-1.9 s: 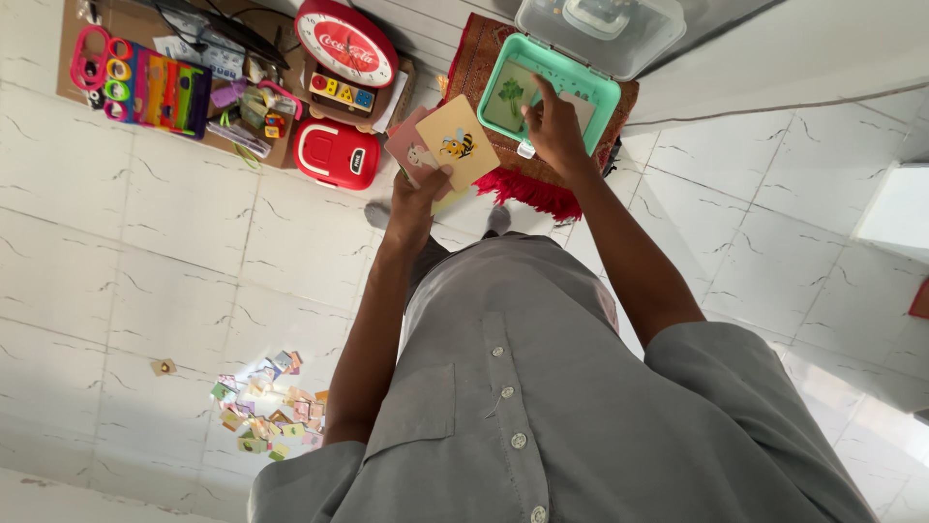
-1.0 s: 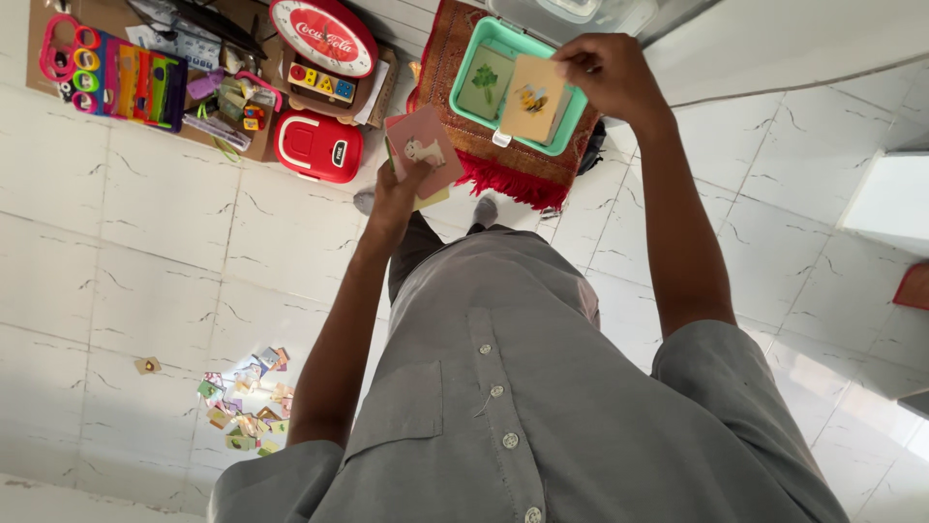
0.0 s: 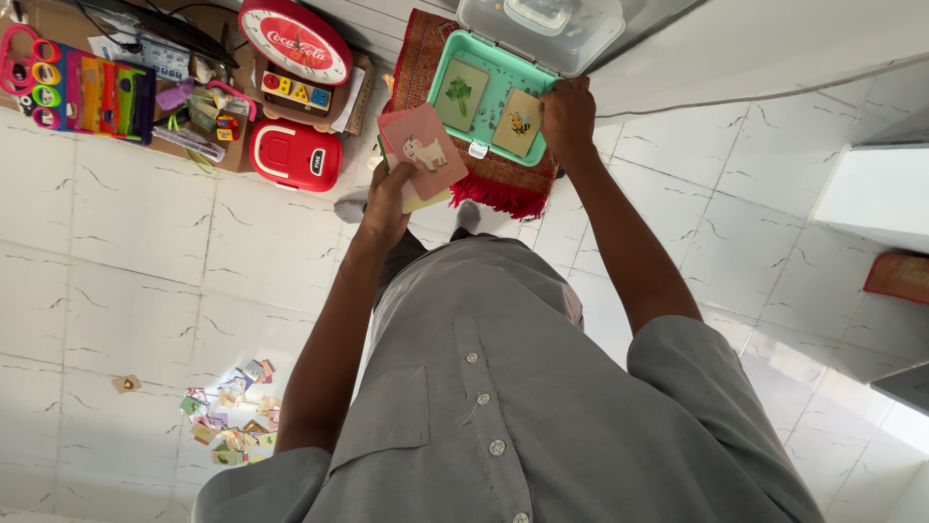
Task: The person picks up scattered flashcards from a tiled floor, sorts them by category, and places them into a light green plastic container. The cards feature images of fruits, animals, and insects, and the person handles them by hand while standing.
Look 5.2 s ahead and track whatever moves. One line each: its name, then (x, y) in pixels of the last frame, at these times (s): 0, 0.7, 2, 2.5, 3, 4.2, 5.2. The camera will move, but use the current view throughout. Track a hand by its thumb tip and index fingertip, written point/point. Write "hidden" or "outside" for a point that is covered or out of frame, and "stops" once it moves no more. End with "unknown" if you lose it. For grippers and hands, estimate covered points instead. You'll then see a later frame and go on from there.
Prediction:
yellow bee card: (518, 122) (506, 147) hidden hidden hidden hidden hidden
dusty pink goat card: (425, 151) (458, 153) (517, 123) (521, 124) (524, 122) (509, 137) (509, 137)
pink octopus card: hidden (415, 150) (444, 140) (437, 143) (425, 145) (457, 152) (494, 94)
green turtle card: (418, 198) hidden (417, 162) (403, 162) (391, 164) (410, 161) (408, 147)
left hand: (412, 167)/(417, 157) (450, 169)/(447, 158) (431, 157)/(438, 151) (426, 161)/(427, 155) (415, 163)/(414, 155) (441, 165)/(430, 156) (421, 139)/(418, 133)
right hand: (542, 106)/(544, 103) (485, 117)/(477, 96) (546, 105)/(542, 102) (549, 104)/(545, 100) (557, 95)/(549, 97) (492, 102)/(486, 87) (527, 77)/(511, 95)

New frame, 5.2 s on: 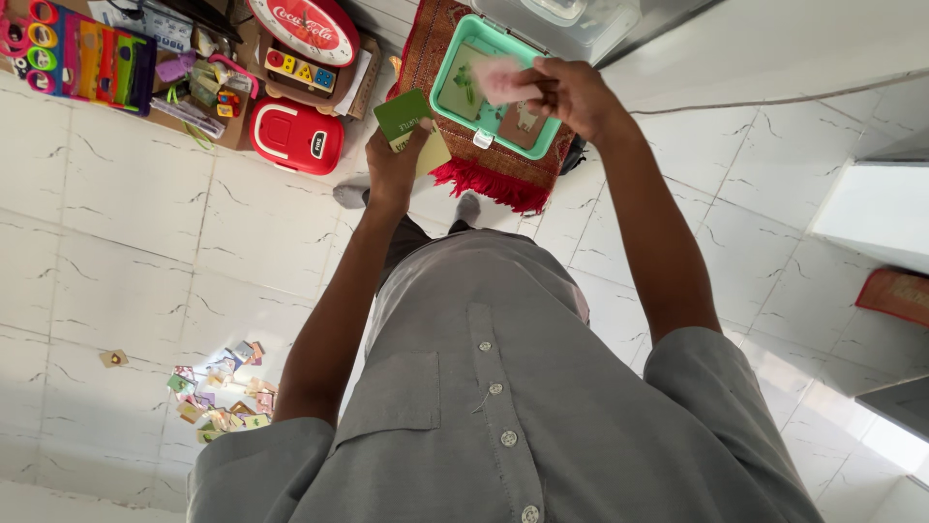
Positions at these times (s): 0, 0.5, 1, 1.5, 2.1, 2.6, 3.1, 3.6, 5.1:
pink octopus card: (504, 80) (546, 95) (536, 115) (529, 115) (525, 114) (517, 101) (527, 136) (527, 136) hidden
green turtle card: (412, 131) (423, 139) (429, 150) (429, 149) (422, 146) (430, 148) (457, 141) (514, 104) (516, 126)
left hand: (426, 123)/(424, 117) (433, 138)/(429, 129) (409, 135)/(423, 133) (408, 144)/(419, 133) (417, 152)/(415, 133) (427, 153)/(423, 135) (447, 162)/(442, 151) (431, 166)/(412, 138) (403, 190)/(398, 182)
right hand: (538, 65)/(520, 83) (550, 119)/(569, 52) (544, 110)/(543, 78) (530, 105)/(545, 80) (534, 107)/(548, 85) (502, 117)/(544, 75) (481, 86)/(480, 111) (534, 80)/(530, 73) (513, 102)/(519, 86)

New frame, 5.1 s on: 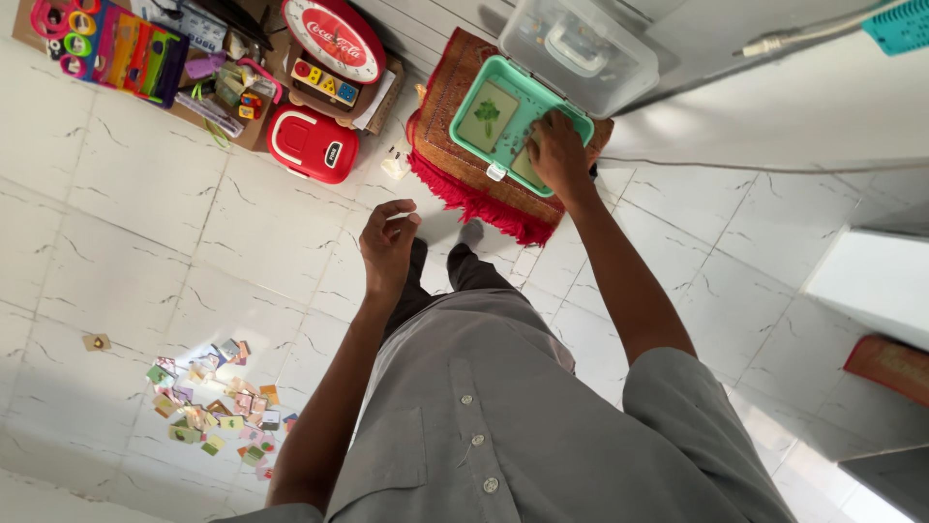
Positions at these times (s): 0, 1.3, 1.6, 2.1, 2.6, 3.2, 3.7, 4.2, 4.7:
green turtle card: (528, 164) (506, 165) (506, 165) hidden hidden hidden hidden hidden hidden
left hand: (414, 216)/(410, 208) (177, 222)/(179, 212) (142, 292)/(143, 282) (141, 361)/(137, 353) (146, 405)/(141, 399) (231, 466)/(224, 465) outside outside outside
right hand: (527, 142)/(535, 127) (279, 146)/(282, 137) (204, 182)/(206, 185) (117, 240)/(122, 243) (74, 272)/(86, 276) (96, 354)/(110, 359) (142, 445)/(152, 446) outside outside

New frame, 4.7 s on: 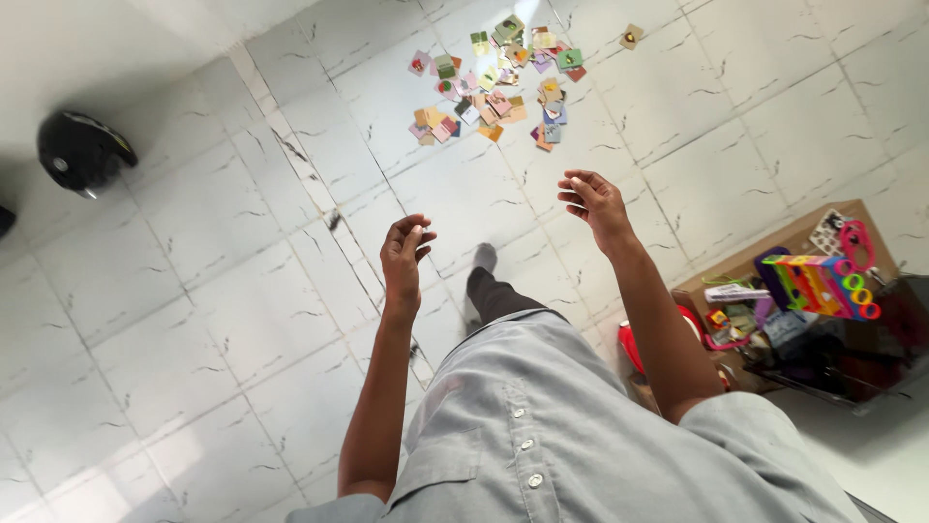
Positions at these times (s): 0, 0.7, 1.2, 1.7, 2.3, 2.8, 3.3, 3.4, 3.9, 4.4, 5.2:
bunch of maroon-pink and yellow cards: (433, 125) (433, 125) (433, 125) (433, 125) (433, 125) (433, 125) (437, 124) (436, 127) (438, 127) (459, 116) (472, 71)
black and white card: (467, 110) (467, 110) (467, 110) (467, 110) (467, 110) (467, 110) (467, 110) (467, 110) (467, 110) (470, 108) (492, 93)
two-tone blue card: hidden hidden hidden (457, 128) (457, 128) (457, 128) (457, 128) (457, 128) (457, 128) (465, 127) (465, 101)
left hand: (415, 229)/(421, 220) (378, 142)/(384, 135) (361, 41)/(369, 38) outside (392, 33)/(398, 39) (426, 89)/(429, 94) (431, 109)/(426, 120) (433, 109)/(425, 121) (449, 125)/(419, 124) (460, 116)/(451, 110) (467, 67)/(464, 64)
right hand: (576, 182)/(567, 177) (493, 51)/(486, 52) (486, 16)/(482, 20) outside/(436, 0) (474, 60)/(473, 62) (483, 92)/(484, 94) (494, 112)/(515, 117) (490, 116)/(517, 122) (483, 124)/(507, 122) (487, 119)/(503, 120) (492, 114)/(511, 106)

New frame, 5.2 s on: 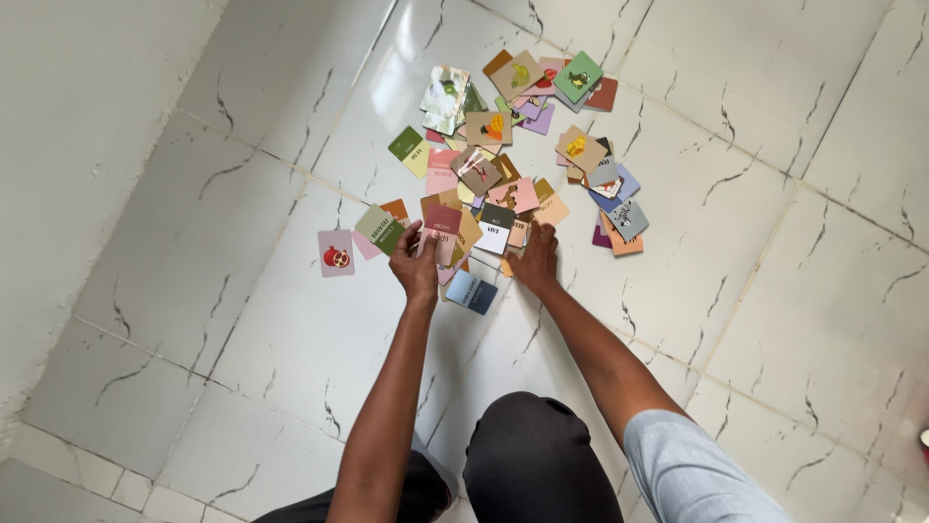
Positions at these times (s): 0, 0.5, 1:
bunch of maroon-pink and yellow cards: (446, 230) (435, 220) (441, 211)
bunch of peach and orange cards: (518, 234) (522, 215) (553, 194)
right hand: (510, 254)/(534, 222) (521, 238)/(535, 230) (570, 216)/(567, 212)

